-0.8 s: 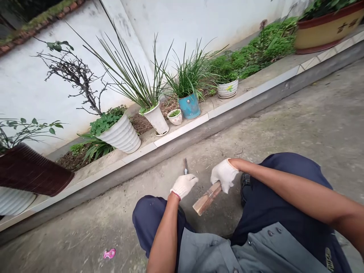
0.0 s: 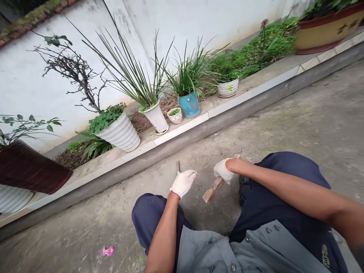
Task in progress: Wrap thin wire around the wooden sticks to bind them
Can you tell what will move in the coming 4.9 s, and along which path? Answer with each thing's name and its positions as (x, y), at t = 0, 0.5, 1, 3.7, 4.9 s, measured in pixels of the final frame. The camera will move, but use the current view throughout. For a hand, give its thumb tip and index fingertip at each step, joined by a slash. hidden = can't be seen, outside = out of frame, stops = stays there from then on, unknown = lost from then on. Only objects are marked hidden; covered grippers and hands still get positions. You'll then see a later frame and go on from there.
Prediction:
wooden stick bundle with wire binding: (217, 185) (197, 145) (199, 167) (203, 168) (199, 140)
thin metal wire: (200, 174) (197, 158) (192, 162) (198, 163) (199, 151)
left hand: (194, 174)/(198, 176) (199, 171)/(201, 175) (187, 154)/(186, 160) (193, 158)/(193, 162) (198, 163)/(196, 168)
right hand: (229, 181)/(225, 179) (205, 152)/(205, 150) (209, 168)/(208, 164) (214, 169)/(213, 165) (204, 143)/(207, 143)

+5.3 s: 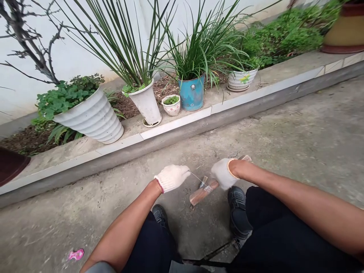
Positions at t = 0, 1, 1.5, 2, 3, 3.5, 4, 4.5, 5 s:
wooden stick bundle with wire binding: (212, 186) (207, 159) (205, 148) (206, 174) hidden hidden (207, 145) (202, 133) (203, 135)
thin metal wire: (197, 177) (202, 183) (199, 160) (203, 174) (213, 169) (206, 157) (200, 154) (192, 147) (199, 159)
left hand: (190, 173)/(187, 176) (192, 176)/(192, 181) (194, 174)/(191, 182) (196, 172)/(193, 180) (206, 177)/(206, 181) (198, 171)/(199, 170) (186, 167)/(193, 169) (191, 172)/(194, 170) (192, 180)/(199, 173)

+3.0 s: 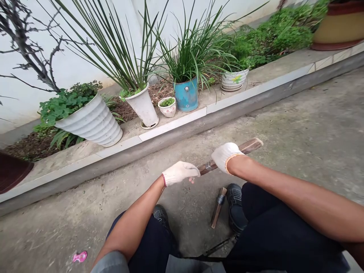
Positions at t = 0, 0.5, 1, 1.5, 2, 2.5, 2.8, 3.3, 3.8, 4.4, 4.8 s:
wooden stick bundle with wire binding: hidden hidden (200, 145) (193, 132) (192, 134) (197, 133) (198, 132) (198, 132) (199, 166) (200, 156) (198, 154)
thin metal wire: (206, 167) (198, 155) (192, 153) (185, 146) (192, 157) (196, 158) (195, 157) (193, 156) (195, 168) (187, 162) (188, 163)
left hand: (200, 174)/(200, 178) (190, 168)/(193, 168) (179, 165)/(187, 167) (184, 170)/(188, 167) (186, 177)/(193, 171) (195, 177)/(199, 173) (195, 179)/(199, 177) (196, 175)/(195, 171) (186, 168)/(184, 167) (184, 167)/(184, 158) (184, 170)/(185, 162)

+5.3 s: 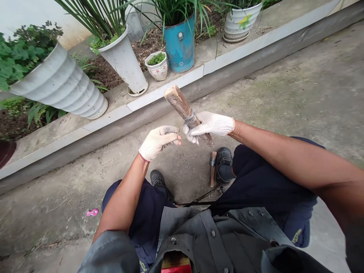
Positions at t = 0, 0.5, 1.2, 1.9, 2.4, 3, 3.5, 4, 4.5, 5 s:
wooden stick bundle with wire binding: (189, 116) (189, 115) (185, 118) (167, 115) (179, 92) (178, 94) (194, 104) (201, 155) (186, 118) (194, 182)
thin metal wire: (180, 127) (179, 126) (174, 125) (168, 118) (181, 120) (180, 125) (187, 126) (184, 148) (183, 136) (192, 168)
left hand: (178, 136)/(178, 132) (174, 134)/(175, 131) (165, 134)/(170, 134) (191, 149)/(196, 153) (180, 132)/(181, 128) (188, 137)/(188, 140) (182, 140)/(185, 141) (171, 138)/(172, 142) (189, 155)/(193, 151) (189, 162)/(191, 167)
right hand: (189, 137)/(186, 135) (189, 136)/(184, 132) (183, 136)/(183, 132) (173, 131)/(178, 129) (177, 119)/(180, 115) (175, 118)/(179, 114) (202, 110)/(202, 104) (217, 153)/(215, 152) (196, 128)/(196, 122) (209, 176)/(207, 171)

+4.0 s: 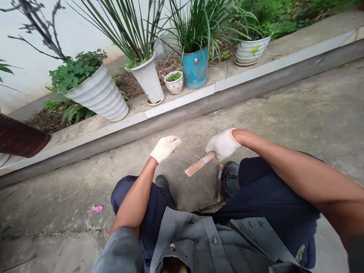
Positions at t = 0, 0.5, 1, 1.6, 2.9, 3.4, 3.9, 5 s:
wooden stick bundle with wire binding: (206, 159) (195, 125) (197, 180) (227, 117) (205, 184) (200, 177) (197, 172) (174, 127)
thin metal wire: (191, 152) (191, 140) (196, 168) (191, 153) (193, 165) (191, 153) (190, 165) (177, 133)
left hand: (180, 141)/(180, 145) (195, 157)/(199, 156) (194, 162)/(195, 168) (191, 162)/(194, 166) (180, 153)/(185, 157) (196, 167)/(201, 170) (186, 158)/(188, 163) (185, 142)/(183, 148)
right hand: (221, 159)/(219, 158) (203, 134)/(203, 129) (210, 174)/(209, 171) (204, 143)/(205, 140) (223, 177)/(218, 179) unknown

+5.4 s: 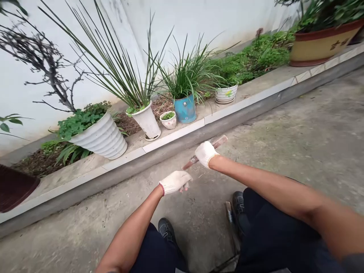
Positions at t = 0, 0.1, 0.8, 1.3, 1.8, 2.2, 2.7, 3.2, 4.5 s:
wooden stick bundle with wire binding: (195, 159) (201, 166) (199, 144) (203, 174) (202, 153) (208, 179) (196, 155) (205, 178) (187, 153)
thin metal wire: (191, 168) (194, 172) (196, 165) (194, 172) (199, 168) (198, 175) (196, 168) (197, 176) (188, 161)
left hand: (190, 178)/(191, 184) (188, 177)/(188, 184) (205, 180)/(206, 186) (188, 168)/(188, 176) (202, 181)/(203, 188) (190, 171)/(190, 178) (207, 184)/(209, 186) (190, 175)/(189, 182) (195, 170)/(196, 178)
right hand: (201, 156)/(202, 156) (207, 164)/(207, 164) (207, 147)/(206, 147) (215, 176)/(213, 176) (209, 154)/(209, 154) (220, 179)/(217, 177) (203, 155)/(203, 156) (215, 174)/(213, 175) (194, 163)/(196, 161)

